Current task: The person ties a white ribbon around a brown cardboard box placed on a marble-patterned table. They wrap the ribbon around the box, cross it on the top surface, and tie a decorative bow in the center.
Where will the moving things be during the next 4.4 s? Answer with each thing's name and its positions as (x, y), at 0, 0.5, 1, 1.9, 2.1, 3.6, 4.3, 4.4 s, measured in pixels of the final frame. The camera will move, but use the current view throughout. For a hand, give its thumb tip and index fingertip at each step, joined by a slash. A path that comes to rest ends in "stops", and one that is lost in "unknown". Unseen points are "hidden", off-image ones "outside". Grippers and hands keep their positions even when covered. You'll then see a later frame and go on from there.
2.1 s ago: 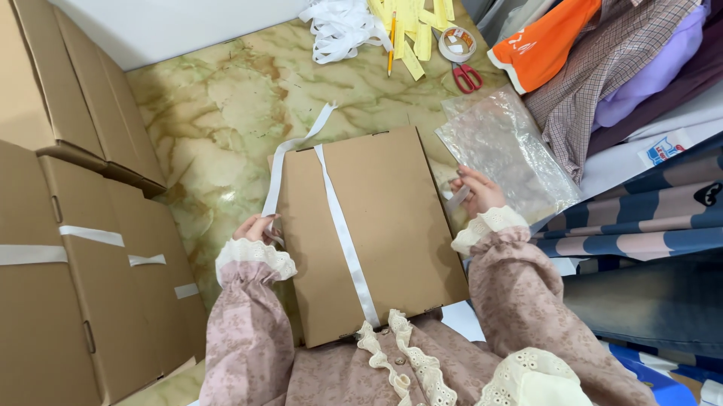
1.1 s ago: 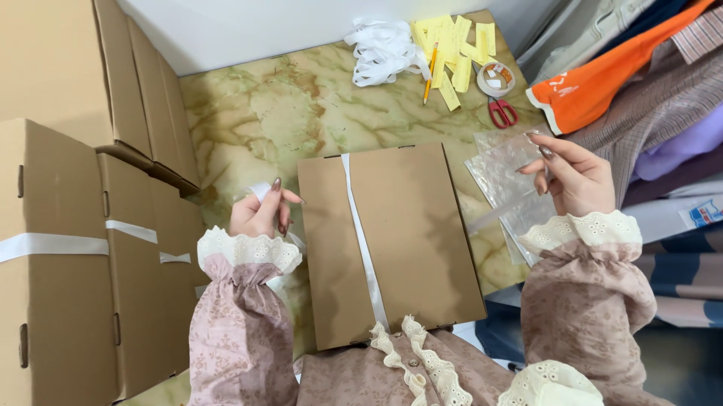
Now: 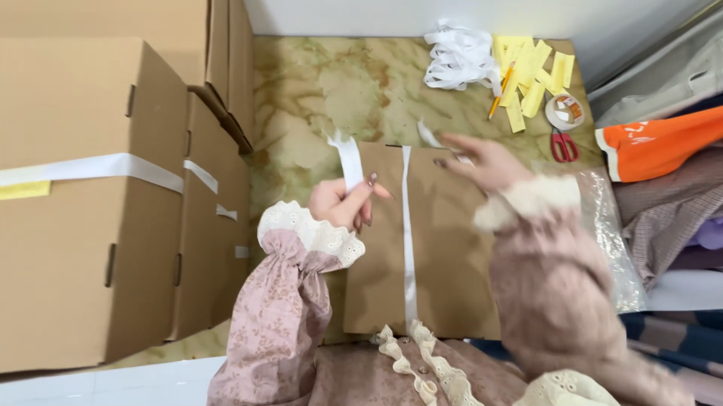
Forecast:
white ribbon: (408, 237) (407, 220) (426, 218) (409, 217) (409, 217) (406, 232) stops
left hand: (375, 179)/(385, 197) (399, 207)/(396, 221) (406, 217)/(408, 226) (396, 224)/(401, 227) (405, 228)/(400, 245) (401, 236)/(399, 241) (412, 221)/(406, 247) (415, 222)/(408, 244)
right hand: (441, 161)/(434, 133) (402, 176)/(407, 173) (488, 144)/(494, 158) (411, 201)/(412, 203) (414, 204)/(413, 208) (410, 240)/(411, 240) stops

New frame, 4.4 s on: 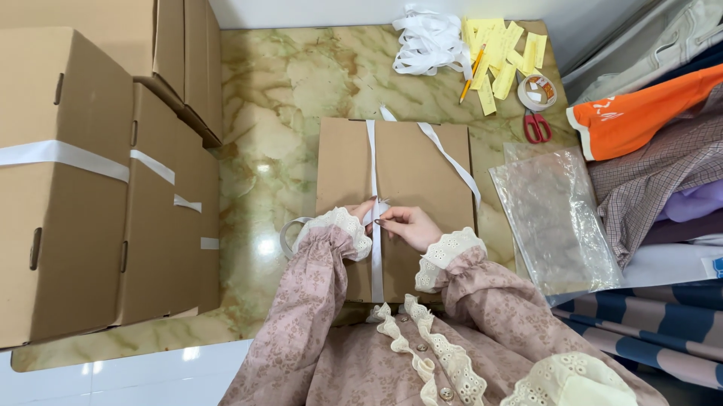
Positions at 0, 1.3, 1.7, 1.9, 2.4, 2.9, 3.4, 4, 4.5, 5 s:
left hand: (379, 201)/(373, 225) (383, 216)/(379, 223) (380, 217)/(377, 217) (379, 218)/(372, 219) (368, 215)/(358, 214) (351, 214)/(309, 195) (363, 207)/(318, 188) (368, 199)/(322, 182) (372, 184)/(337, 159) (371, 182)/(337, 156)
right hand: (381, 223)/(378, 224) (425, 204)/(424, 204) (464, 208)/(464, 209) (477, 207)/(477, 209) (502, 210)/(505, 217) (503, 219)/(504, 224) (500, 211)/(504, 213) (511, 202)/(511, 209) (480, 152)/(505, 135) (431, 149)/(441, 131)

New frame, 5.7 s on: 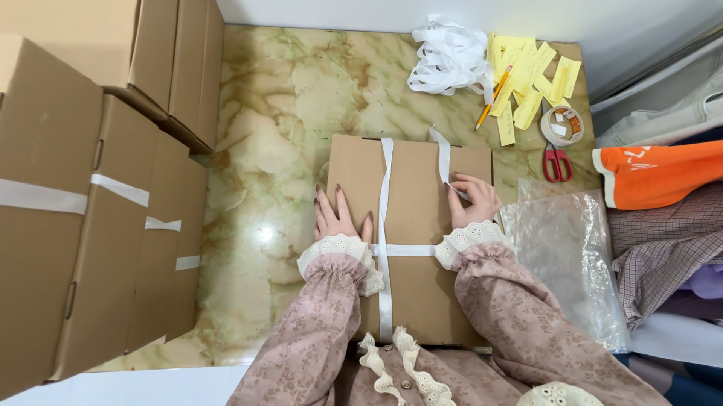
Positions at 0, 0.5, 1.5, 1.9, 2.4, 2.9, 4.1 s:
white ribbon: (383, 249) (384, 252) (383, 254) (406, 263) (408, 265) (412, 230) (410, 224)
left hand: (370, 217)/(337, 187) (370, 217)/(337, 188) (368, 218)/(339, 189) (375, 217)/(347, 191) (384, 201)/(354, 180) (434, 202)/(433, 203) (406, 208)/(400, 194)
right hand: (448, 189)/(451, 189) (456, 186)/(459, 183) (439, 193)/(438, 188) (449, 195)/(444, 188) (453, 195)/(447, 189) (445, 205)/(440, 203) (474, 192)/(470, 189)

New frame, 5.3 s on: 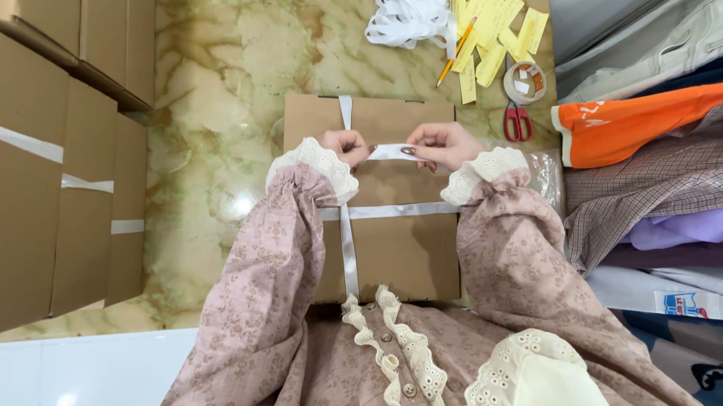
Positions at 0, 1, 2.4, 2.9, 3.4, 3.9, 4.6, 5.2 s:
left hand: (369, 151)/(363, 161) (349, 153)/(345, 165) (345, 167)/(345, 173) (340, 170)/(331, 163) (336, 166)/(326, 147) (340, 172)/(337, 170) (306, 169)/(303, 172) (280, 175)/(273, 181)
right hand: (412, 153)/(406, 151) (379, 156)/(378, 156) (357, 167)/(352, 163) (348, 168)/(343, 166) (346, 167)/(341, 166) (349, 169)/(344, 169) (361, 157)/(355, 147) (398, 118)/(409, 94)

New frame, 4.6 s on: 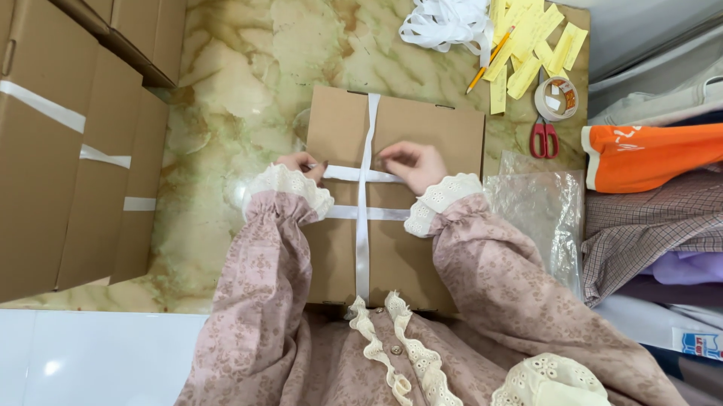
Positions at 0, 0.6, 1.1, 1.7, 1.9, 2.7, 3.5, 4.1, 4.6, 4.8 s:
brown cardboard box: (391, 201) (391, 201) (391, 201) (381, 210) (385, 201) (353, 193) (351, 163) (352, 156) (356, 163) (355, 166)
white ribbon: (364, 180) (363, 180) (365, 147) stops
left hand: (326, 168)/(323, 171) (302, 174)/(293, 178) (275, 176)/(241, 174) (289, 234)/(248, 243) (274, 198)/(235, 199) (275, 172)/(234, 164) (282, 129)/(244, 109) (287, 112)/(250, 89) stops
right hand: (384, 162)/(379, 151) (426, 125)/(439, 101) (421, 124)/(438, 103) (433, 132)/(457, 119) (449, 141)/(478, 136) (439, 192)/(473, 191) (424, 125)/(458, 118) (428, 121)/(463, 118) (432, 132)/(464, 133) (431, 136)/(463, 139)

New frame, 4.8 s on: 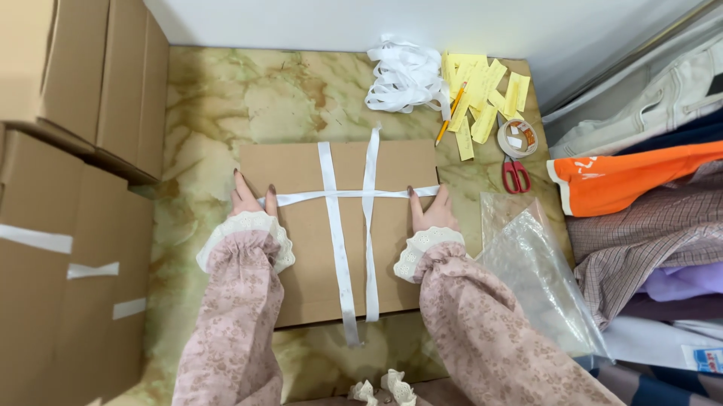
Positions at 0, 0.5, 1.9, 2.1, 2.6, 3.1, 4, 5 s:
left hand: (273, 188)/(235, 171) (311, 259)/(298, 217) (349, 324)/(355, 296) (357, 321)/(359, 295) (351, 308)/(351, 306) (356, 298)/(355, 306) (345, 252)/(343, 267) (312, 259)/(323, 251)
right hand: (410, 190)/(440, 187) (407, 189)/(438, 186) (345, 243)/(353, 206) (345, 242)/(353, 205) (380, 206)/(381, 186) (369, 183)/(375, 182) (362, 163)/(364, 146) (370, 156)/(386, 162)

